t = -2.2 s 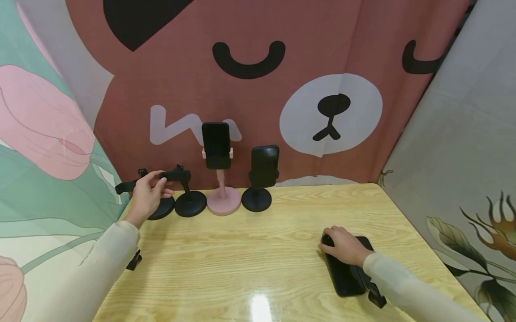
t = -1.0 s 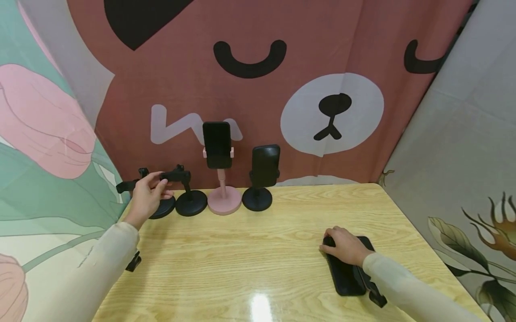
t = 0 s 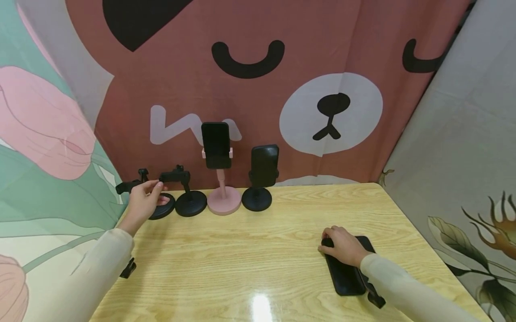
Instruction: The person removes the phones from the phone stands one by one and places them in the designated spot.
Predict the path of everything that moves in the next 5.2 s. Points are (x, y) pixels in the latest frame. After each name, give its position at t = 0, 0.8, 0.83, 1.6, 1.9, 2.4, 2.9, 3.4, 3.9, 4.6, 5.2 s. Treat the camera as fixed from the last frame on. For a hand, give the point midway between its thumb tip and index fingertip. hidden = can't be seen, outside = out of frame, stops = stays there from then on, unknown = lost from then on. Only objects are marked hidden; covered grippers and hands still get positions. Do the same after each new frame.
left hand: (162, 181) (168, 191) (169, 191) (189, 195) (197, 195) (206, 191) (208, 182) (206, 170) (202, 159) (203, 151) (205, 150)
right hand: (323, 247) (319, 233) (319, 233) (303, 228) (294, 227) (274, 222) (255, 211) (237, 191) (235, 166) (233, 151) (232, 149)

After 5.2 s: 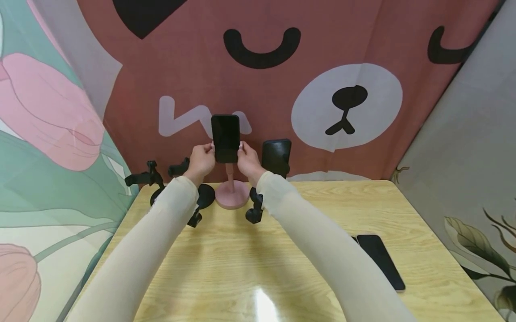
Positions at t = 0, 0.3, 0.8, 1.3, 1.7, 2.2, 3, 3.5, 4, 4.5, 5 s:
pink phone stand: (230, 177) (230, 178) (231, 179) (230, 183) (230, 187) (230, 192) (238, 207) (249, 217) (257, 222) (260, 225) (261, 227)
black smartphone: (226, 139) (225, 140) (224, 138) (226, 139) (223, 141) (222, 144) (231, 158) (244, 170) (255, 178) (261, 184) (261, 188)
left hand: (215, 144) (214, 145) (213, 144) (214, 147) (211, 151) (209, 154) (219, 168) (231, 181) (241, 190) (247, 195) (249, 198)
right hand: (242, 143) (242, 144) (243, 142) (245, 142) (243, 144) (243, 148) (253, 164) (265, 176) (275, 185) (281, 190) (280, 195)

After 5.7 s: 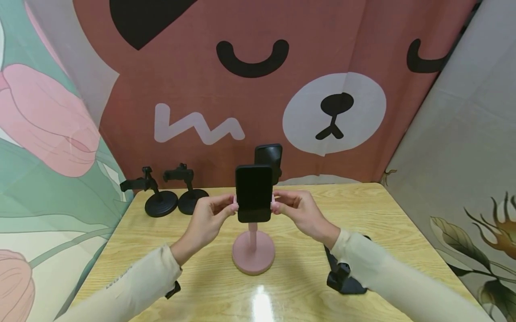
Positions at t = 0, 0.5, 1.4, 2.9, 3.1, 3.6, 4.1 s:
left hand: (241, 205) (242, 205) (244, 210) (249, 216) stops
right hand: (270, 201) (271, 203) (272, 197) (262, 172) (252, 176) (242, 176) (244, 176)

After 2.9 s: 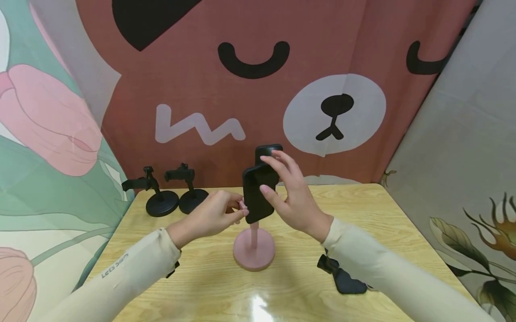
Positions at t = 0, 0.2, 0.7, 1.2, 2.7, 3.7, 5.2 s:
black smartphone: (258, 193) (258, 193) (253, 197) (254, 197) (255, 197) (256, 199) (258, 207)
right hand: (263, 172) (253, 176) (243, 176) (245, 175) (243, 177) (245, 178) (250, 186)

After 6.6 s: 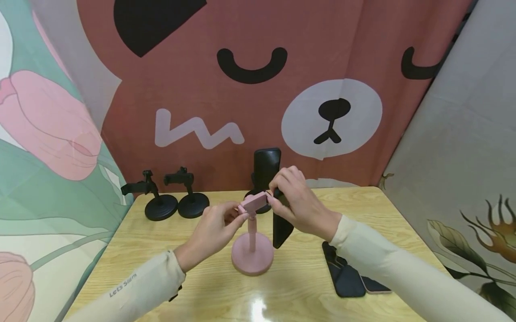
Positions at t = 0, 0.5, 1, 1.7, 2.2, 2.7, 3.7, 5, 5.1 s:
pink phone stand: (252, 233) (253, 233) (252, 231) (253, 230) (250, 230) (249, 229) (246, 224) (230, 204) (230, 203)
black smartphone: (281, 221) (292, 222) (295, 224) (297, 225) (298, 228) (300, 231) (305, 238) (309, 246) (310, 247)
left hand: (249, 217) (249, 209) (246, 206) (245, 204) (242, 203) (242, 202) (236, 197) (216, 174) (216, 173)
right hand: (271, 195) (283, 197) (286, 200) (288, 201) (287, 202) (286, 206) (288, 214) (293, 221) (293, 222)

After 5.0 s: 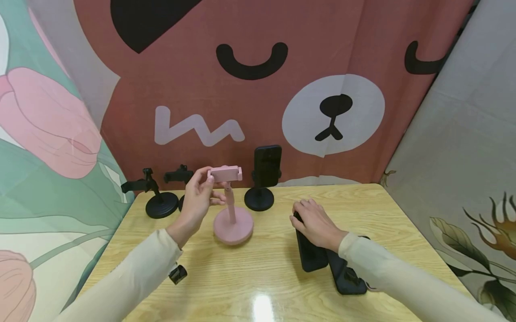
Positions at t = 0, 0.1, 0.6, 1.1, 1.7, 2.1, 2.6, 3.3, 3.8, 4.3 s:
pink phone stand: (231, 202) (230, 201) (227, 195) (226, 188) (224, 183) stops
black smartphone: (310, 244) (311, 245) (312, 254) (316, 262) stops
left hand: (216, 172) (216, 171) (212, 164) (211, 156) stops
right hand: (294, 219) (294, 220) (296, 228) (297, 237) (299, 241) stops

